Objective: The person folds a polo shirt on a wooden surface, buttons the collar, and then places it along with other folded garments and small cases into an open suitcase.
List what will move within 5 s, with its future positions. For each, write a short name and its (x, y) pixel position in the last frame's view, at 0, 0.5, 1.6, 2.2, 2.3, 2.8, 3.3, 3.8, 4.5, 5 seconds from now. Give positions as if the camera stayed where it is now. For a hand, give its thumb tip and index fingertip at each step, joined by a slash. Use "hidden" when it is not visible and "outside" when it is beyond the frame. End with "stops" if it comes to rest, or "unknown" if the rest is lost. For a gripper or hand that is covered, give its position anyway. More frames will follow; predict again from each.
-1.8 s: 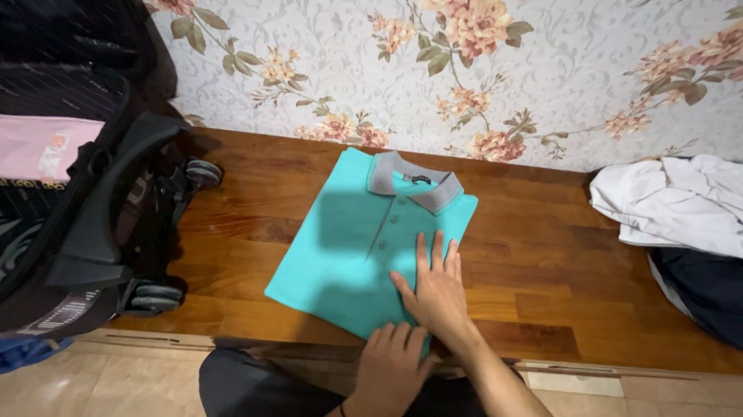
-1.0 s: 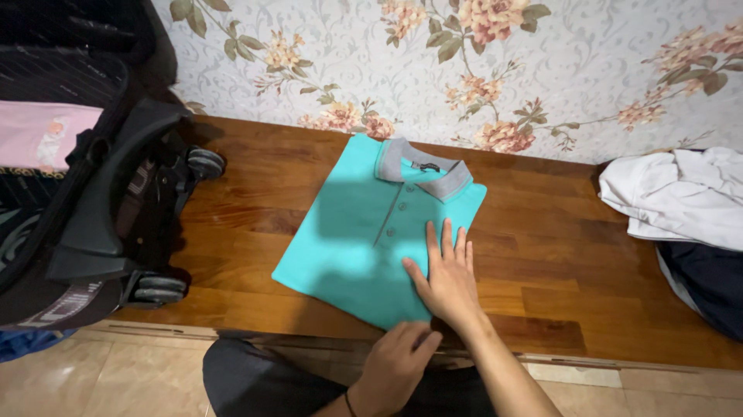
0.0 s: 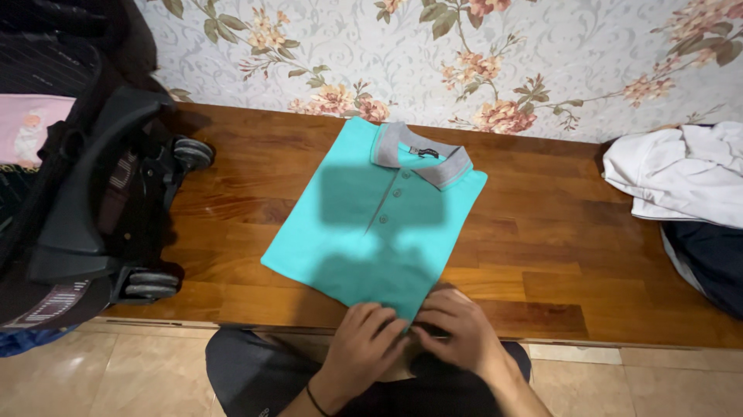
teal polo shirt with gray collar: (374, 218) (374, 218) (387, 235) (394, 234) (394, 230) stops
left hand: (402, 338)/(403, 316) (409, 335)/(402, 322) (475, 350)/(478, 298) (382, 177)/(366, 142) (382, 176)/(363, 141) (400, 183)/(392, 154) (420, 207)/(422, 173) (416, 204)/(418, 170) (412, 207)/(417, 172) (410, 207)/(411, 170)
right hand: (416, 330)/(419, 319) (411, 333)/(407, 310) (435, 192)/(460, 165) (402, 187)/(430, 153) (403, 185)/(423, 150) (385, 246)/(400, 201) (439, 207)/(435, 201) (431, 166)/(446, 143) (463, 283)/(477, 262) (480, 277)/(479, 278)

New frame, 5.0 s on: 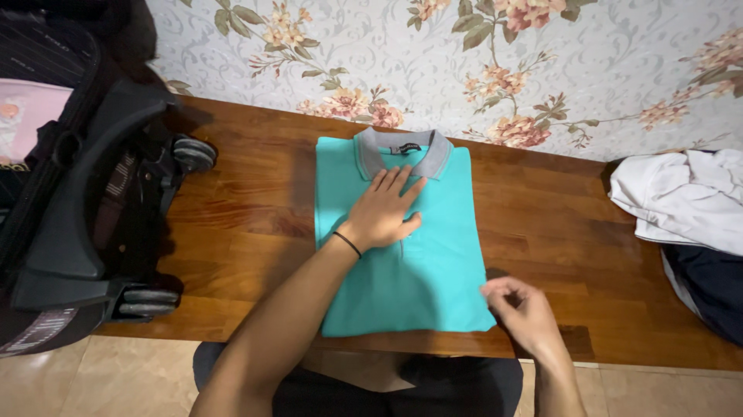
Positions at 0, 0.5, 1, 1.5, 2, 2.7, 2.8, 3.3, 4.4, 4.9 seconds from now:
teal polo shirt with gray collar: (402, 235) (398, 233) (393, 233) (388, 228) (390, 231) (358, 209) (354, 140) (421, 244) (431, 254) (430, 253)
left hand: (418, 216)/(422, 179) (413, 214)/(411, 175) (413, 214)/(411, 177) (306, 161)/(297, 137) (327, 165)/(301, 148) (334, 168)/(338, 154) (343, 172)/(349, 150) (472, 314)/(470, 299) (406, 197)/(393, 164) (399, 194)/(377, 161)
right hand: (485, 291)/(484, 291) (482, 294)/(489, 288) (425, 218)/(433, 188) (433, 177)/(457, 160) (438, 181)/(436, 194) (424, 179)/(410, 157) (412, 148)/(399, 119) (549, 190)/(501, 191) (407, 207)/(413, 173) (475, 200)/(489, 176)

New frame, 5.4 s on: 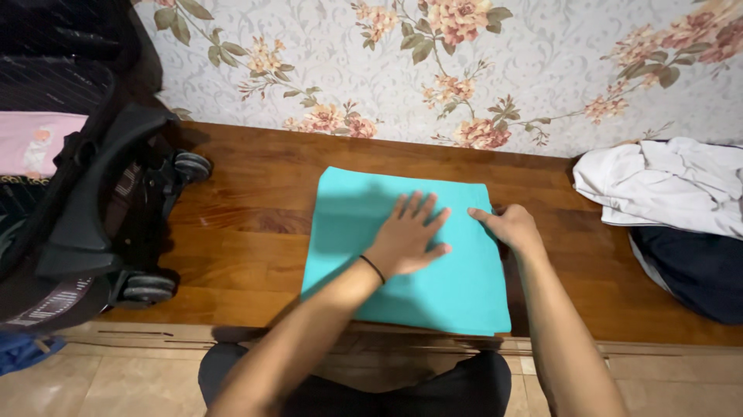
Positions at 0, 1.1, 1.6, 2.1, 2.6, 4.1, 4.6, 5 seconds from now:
teal polo shirt with gray collar: (406, 251) (406, 249) (407, 250) (411, 248) (384, 261) (380, 218) (378, 208) (386, 208)
left hand: (448, 249)/(447, 207) (491, 330)/(496, 302) (490, 332)/(485, 314) (435, 315)/(427, 300) (369, 337)/(350, 351) (384, 219)/(370, 188) (341, 176)/(304, 146) (340, 198)/(315, 189)
right hand: (472, 215)/(491, 227) (464, 213)/(464, 203) (475, 215)/(473, 204) (449, 166)/(464, 142) (348, 209)/(359, 184) (391, 210)/(410, 187) (420, 195)/(453, 173) (419, 202)/(437, 209)

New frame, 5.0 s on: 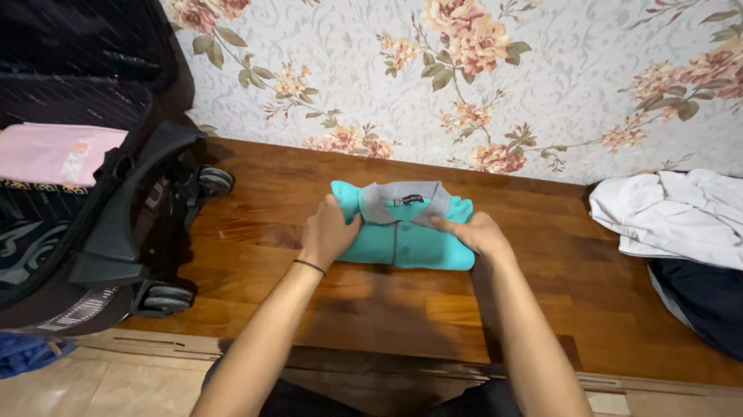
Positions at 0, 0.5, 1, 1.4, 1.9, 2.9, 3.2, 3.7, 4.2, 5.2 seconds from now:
teal polo shirt with gray collar: (402, 228) (399, 224) (398, 215) (396, 215) (396, 214) (297, 277) (140, 269) (84, 271) outside outside
left hand: (357, 216)/(333, 206) (348, 188)/(330, 181) (331, 184)/(350, 201) (349, 199)/(351, 182) (357, 207)/(360, 198) (214, 257)/(213, 231) (9, 240)/(22, 214) outside outside outside
right hand: (435, 224)/(452, 231) (434, 224)/(437, 208) (438, 212)/(451, 185) (435, 216)/(439, 201) (435, 216)/(439, 194) (358, 269)/(362, 257) (245, 255)/(256, 240) (198, 233)/(206, 220) (90, 173)/(106, 153) (27, 112)/(66, 96)

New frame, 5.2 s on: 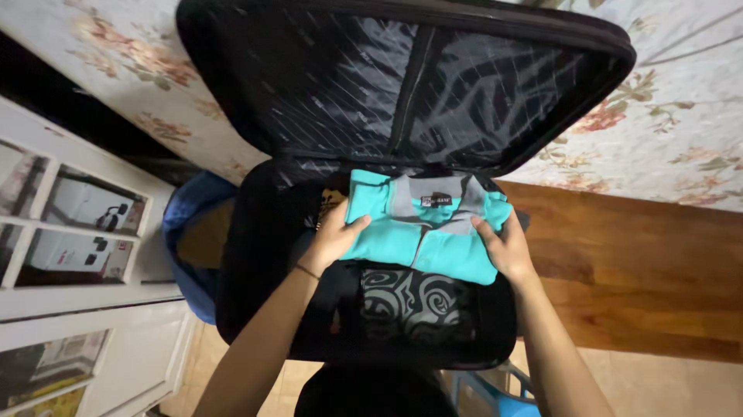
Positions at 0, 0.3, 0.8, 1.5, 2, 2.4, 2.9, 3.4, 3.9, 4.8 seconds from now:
teal polo shirt with gray collar: (425, 228) (441, 233) (575, 241) (541, 258) (542, 255) (571, 260) stops
left hand: (370, 217)/(368, 198) (383, 221)/(382, 199) (522, 231)/(511, 213) (516, 253)/(522, 225) (578, 257)/(572, 254) (427, 266)/(421, 237) (398, 301)/(383, 278) (390, 312)/(387, 287) (383, 311)/(389, 291) (366, 302)/(367, 267)
right hand: (475, 220)/(485, 202) (497, 229)/(506, 212) (619, 239)/(623, 226) (570, 257)/(589, 233) (558, 261)/(566, 237) (476, 279)/(469, 251) (436, 300)/(428, 260) (448, 309)/(439, 270) (458, 318)/(446, 279) (456, 306)/(445, 273)

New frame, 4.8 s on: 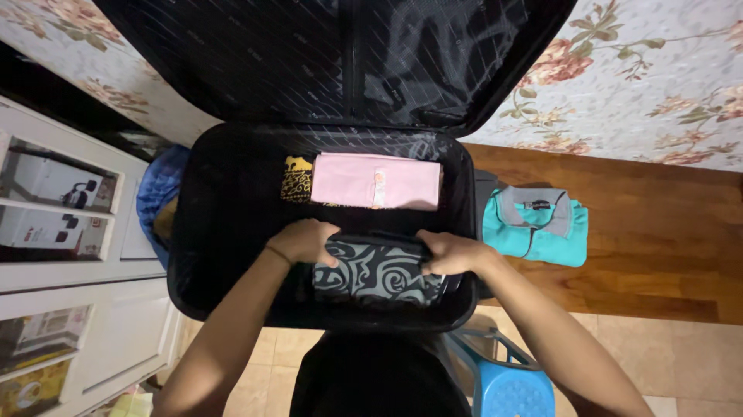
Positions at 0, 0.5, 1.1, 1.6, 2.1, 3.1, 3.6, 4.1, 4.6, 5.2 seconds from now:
folded black and gray swirl-patterned cloth: (376, 271) (385, 265) (389, 230) (564, 216) (562, 182) (578, 181) stops
folded black garment with white stripes: hidden hidden (388, 268) (388, 268) (388, 268) (389, 261) (379, 262) (376, 258) (460, 258) (624, 257)
left hand: (332, 267)/(335, 230) (365, 259)/(361, 235) (353, 220)/(351, 199) (536, 206)/(515, 160) (540, 169)/(525, 148) (375, 232)/(375, 201) (362, 250)/(359, 222) (364, 249)/(363, 229) (447, 248)/(440, 225) (632, 248)/(613, 222)
right hand: (425, 272)/(417, 238) (417, 259)/(418, 232) (452, 211)/(463, 217) (611, 214)/(598, 191) (600, 187)/(607, 175) (406, 243)/(399, 214) (388, 251)/(386, 221) (389, 257)/(383, 234) (518, 251)/(483, 220) (631, 240)/(607, 239)

